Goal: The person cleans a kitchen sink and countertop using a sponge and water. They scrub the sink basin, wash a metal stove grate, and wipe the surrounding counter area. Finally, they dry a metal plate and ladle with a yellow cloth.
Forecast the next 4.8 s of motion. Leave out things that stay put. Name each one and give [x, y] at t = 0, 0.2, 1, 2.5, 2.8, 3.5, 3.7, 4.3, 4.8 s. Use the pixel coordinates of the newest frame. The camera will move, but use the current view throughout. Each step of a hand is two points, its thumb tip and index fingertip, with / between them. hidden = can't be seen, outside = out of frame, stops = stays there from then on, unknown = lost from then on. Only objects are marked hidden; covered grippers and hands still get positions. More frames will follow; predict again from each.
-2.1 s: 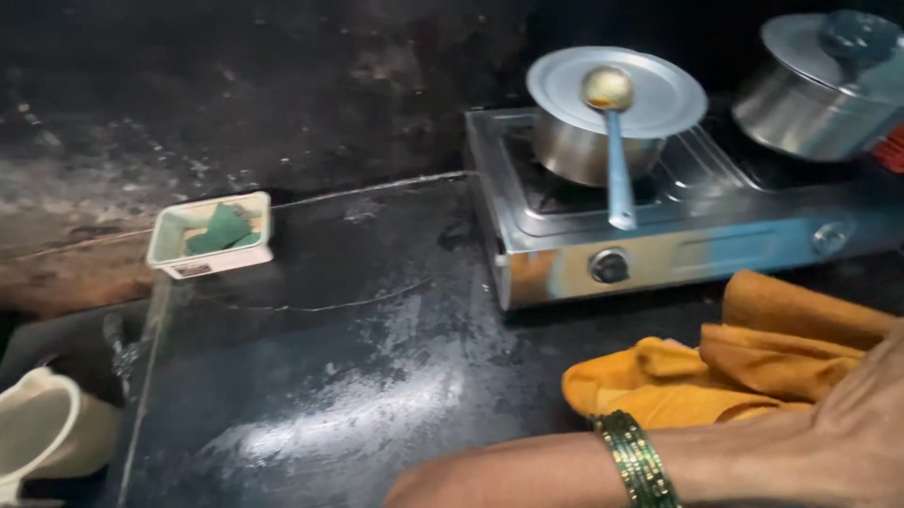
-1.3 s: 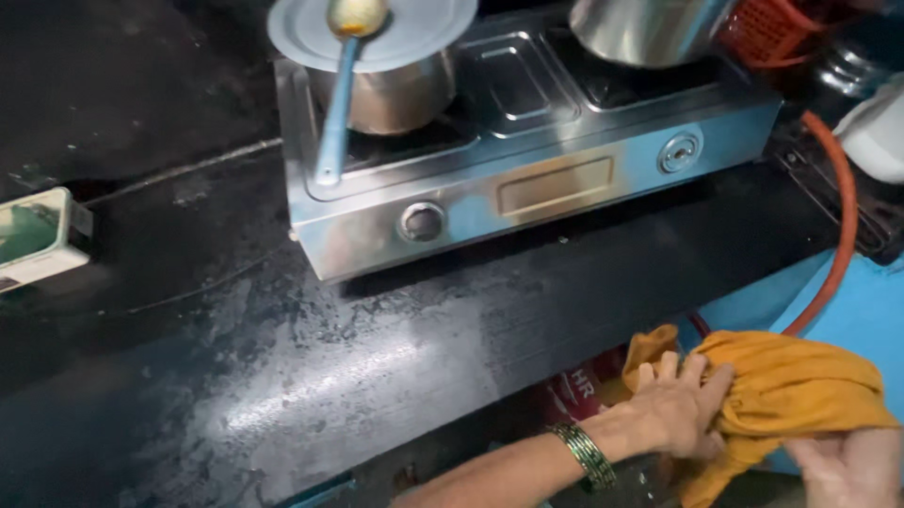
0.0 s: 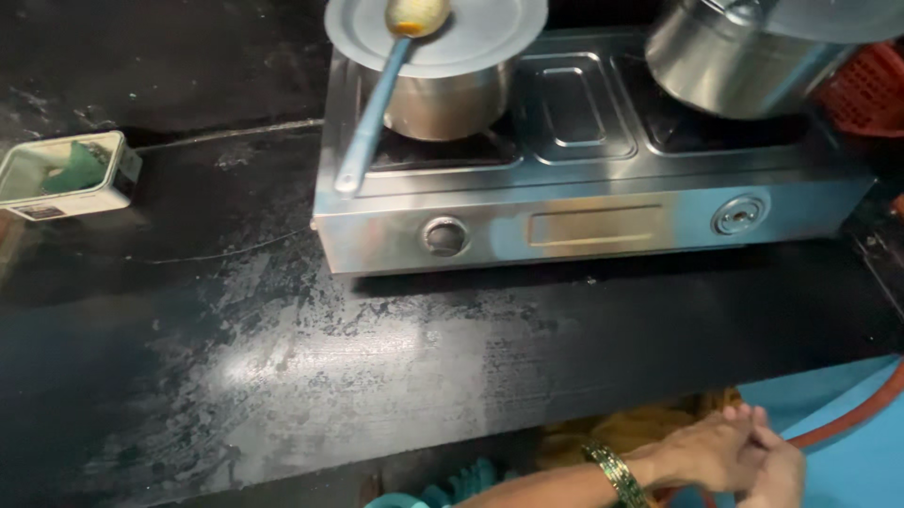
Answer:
left hand: [761, 475]/[756, 433] [753, 484]/[766, 444] [118, 284]/[145, 253] outside outside outside outside outside outside
right hand: [758, 427]/[755, 411] [771, 418]/[783, 401] [198, 249]/[192, 229] outside outside outside outside outside outside

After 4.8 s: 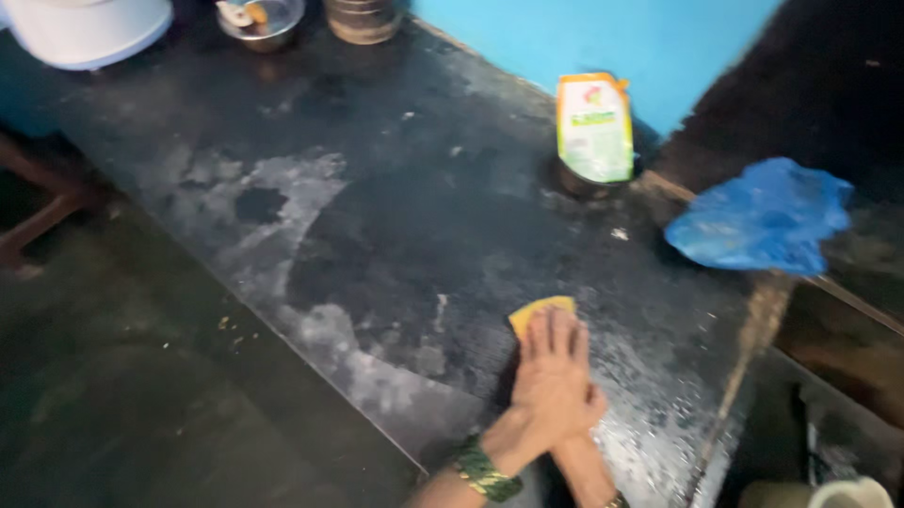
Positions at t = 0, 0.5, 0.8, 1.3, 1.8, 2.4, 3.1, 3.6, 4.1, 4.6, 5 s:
yellow sponge: [551, 343] outside [724, 438] [715, 362] [633, 420] [610, 473] [657, 433] [490, 172] [404, 49] [310, 51] [265, 98]
left hand: [596, 390]/[576, 322] outside [785, 454]/[767, 394] [712, 374]/[692, 313] [617, 453]/[621, 392] outside/[640, 484] [639, 456]/[687, 440] [500, 209]/[531, 177] [405, 100]/[423, 66] [312, 94]/[309, 64] [275, 155]/[274, 129]
right hand: [594, 384]/[580, 320] outside/[833, 462] [743, 410]/[751, 363] [675, 371]/[693, 316] [597, 438]/[598, 397] outside/[610, 473] [627, 455]/[683, 439] [502, 216]/[538, 184] [418, 111]/[433, 80] [331, 103]/[322, 69] [299, 157]/[279, 129]

